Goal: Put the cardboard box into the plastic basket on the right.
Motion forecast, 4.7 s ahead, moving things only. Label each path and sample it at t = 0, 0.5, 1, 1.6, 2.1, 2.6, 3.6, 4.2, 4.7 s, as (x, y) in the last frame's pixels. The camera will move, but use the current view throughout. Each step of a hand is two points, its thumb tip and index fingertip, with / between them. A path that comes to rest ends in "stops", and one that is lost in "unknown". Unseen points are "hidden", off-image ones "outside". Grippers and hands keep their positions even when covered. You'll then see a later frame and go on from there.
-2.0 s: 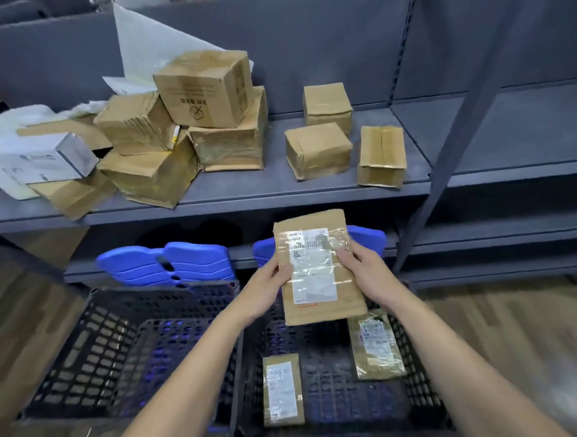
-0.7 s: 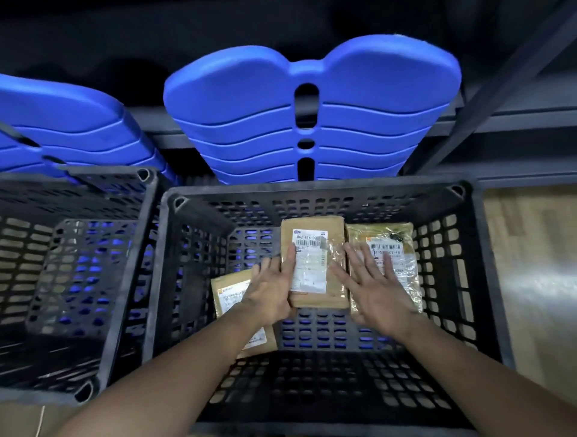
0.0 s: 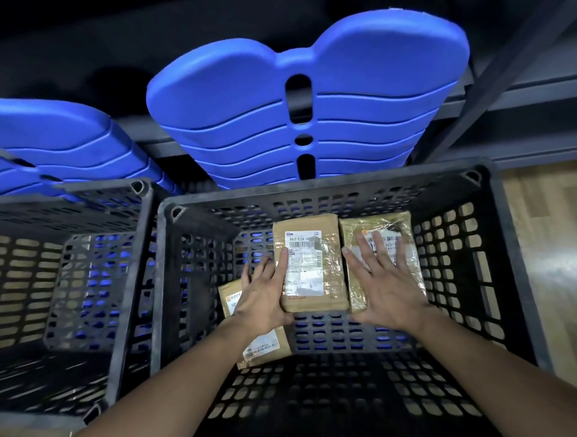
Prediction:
left hand: (298, 316)/(279, 244) (304, 315)/(288, 244) (323, 289)/(302, 244) (249, 230)/(228, 201) outside unknown
right hand: (343, 319)/(349, 245) (347, 319)/(355, 247) (328, 292)/(333, 250) (266, 221)/(314, 184) outside unknown

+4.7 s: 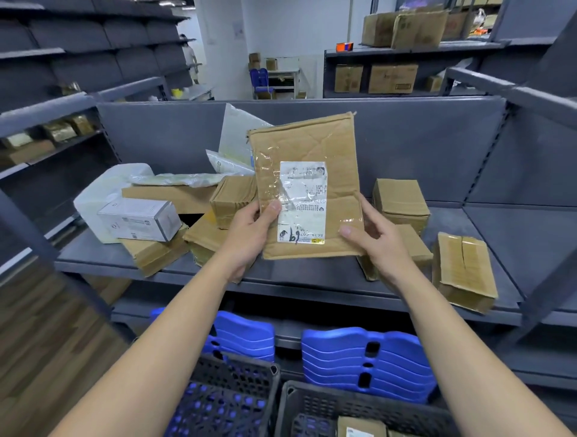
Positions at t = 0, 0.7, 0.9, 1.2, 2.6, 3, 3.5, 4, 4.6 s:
large cardboard box with label marked 69: (307, 187) (312, 200) (321, 223) (333, 260) (327, 211) (343, 239) (354, 327) (341, 344) (325, 361)
left hand: (275, 204)/(284, 202) (274, 197)/(266, 176) (272, 158)/(272, 144) (317, 193)/(326, 202) (288, 247)/(305, 241) (322, 294)/(308, 271) (359, 416)/(318, 362) (309, 407)/(309, 371) (286, 415)/(290, 390)
right hand: (339, 227)/(349, 191) (358, 247)/(352, 212) (385, 236)/(361, 219) (394, 223)/(367, 207) (360, 235)/(363, 213) (386, 304)/(376, 262) (412, 407)/(385, 346) outside/(369, 371) outside

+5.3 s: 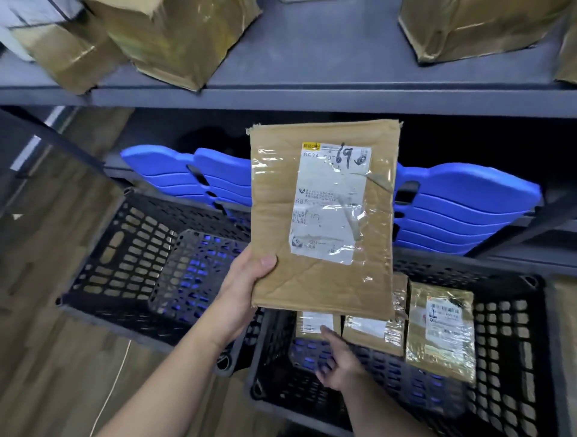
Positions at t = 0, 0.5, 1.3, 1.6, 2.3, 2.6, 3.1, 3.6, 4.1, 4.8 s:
large cardboard box with label marked 69: (325, 219) (334, 218) (333, 185) (346, 184) (338, 202) (314, 235) (309, 280) (327, 309) (328, 303) (326, 304)
small cardboard box with large white label: (318, 323) (317, 322) (322, 336) (332, 358) (454, 324) stops
left hand: (285, 258)/(286, 245) (290, 253)/(291, 243) (293, 228)/(300, 216) (311, 229)/(315, 217) (303, 235)/(308, 224) (281, 275)/(289, 261) (272, 310)/(279, 302) (293, 302)/(298, 300) (296, 307)/(288, 277) (316, 347)/(301, 290)
right hand: (315, 328)/(316, 341) (321, 317)/(316, 320) (335, 342)/(337, 361) (361, 346)/(365, 354) (482, 355)/(515, 368) (356, 311)/(357, 300) (353, 322)/(347, 290) (363, 316)/(366, 289) (365, 298)/(368, 284) (356, 305)/(366, 287)

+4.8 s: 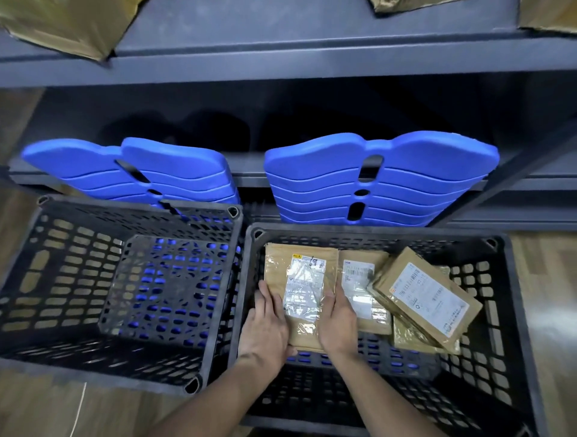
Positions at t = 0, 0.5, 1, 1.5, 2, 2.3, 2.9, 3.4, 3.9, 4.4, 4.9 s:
small cardboard box with large white label: (426, 299) (426, 299) (426, 299) (426, 299) (424, 295) (418, 289) (415, 295) (385, 350) (380, 364) (379, 368) (379, 372)
left hand: (295, 343)/(272, 285) (288, 320)/(282, 273) (279, 301)/(283, 274) (274, 311)/(283, 280) (341, 337)/(346, 308) (409, 366)/(400, 363) (390, 362)/(389, 363) (357, 385)/(363, 306) (345, 396)/(359, 320) (346, 403)/(358, 324) (345, 405)/(357, 327)
right hand: (331, 292)/(339, 272) (322, 296)/(335, 277) (319, 292)/(328, 268) (331, 334)/(336, 285) (388, 324)/(403, 281) (408, 317)/(430, 251) (418, 330)/(417, 263) (394, 385)/(382, 307) (406, 351)/(406, 343) (399, 361)/(394, 348) (406, 336)/(399, 331)

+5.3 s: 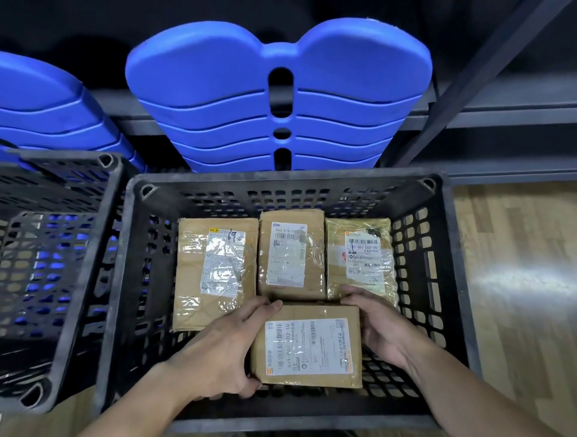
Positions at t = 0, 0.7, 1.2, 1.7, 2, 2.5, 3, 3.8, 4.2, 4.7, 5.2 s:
small cardboard box with large white label: (307, 345) (363, 256) (382, 248) (385, 232) stops
left hand: (263, 387)/(281, 295) (351, 324)/(341, 240) (363, 300)/(342, 236) (282, 267)/(263, 220) (180, 270)/(169, 190) unknown
right hand: (342, 302)/(336, 292) (379, 278)/(373, 276) (359, 306)/(375, 255) (328, 272)/(346, 232) (273, 231)/(294, 163) (65, 103)/outside outside outside unknown

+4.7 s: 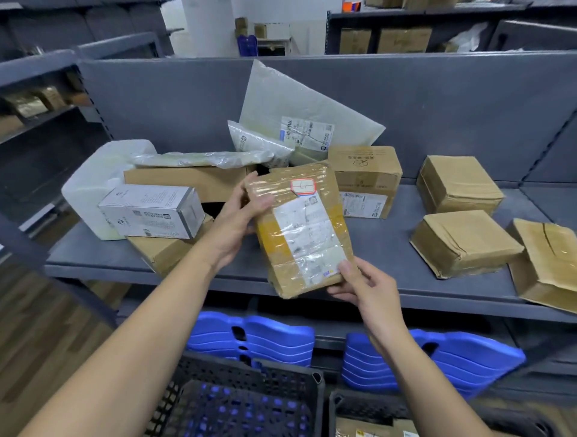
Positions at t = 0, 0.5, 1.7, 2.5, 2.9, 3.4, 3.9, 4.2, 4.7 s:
cardboard box with yellow tape band: (300, 230) (306, 247) (433, 320) (446, 293) (439, 284) (408, 282) (477, 312) (468, 293) (387, 318)
left hand: (273, 196)/(266, 181) (275, 191)/(285, 191) (437, 386)/(389, 296) (436, 350)/(377, 268) (451, 343)/(400, 271) (393, 284)/(357, 222) (480, 329)/(448, 263) (509, 283)/(443, 239) (360, 228)/(368, 271)
right hand: (341, 264)/(333, 258) (324, 346)/(351, 256) (540, 297)/(487, 214) outside/(547, 340) outside/(543, 337) (457, 324)/(411, 332) unknown

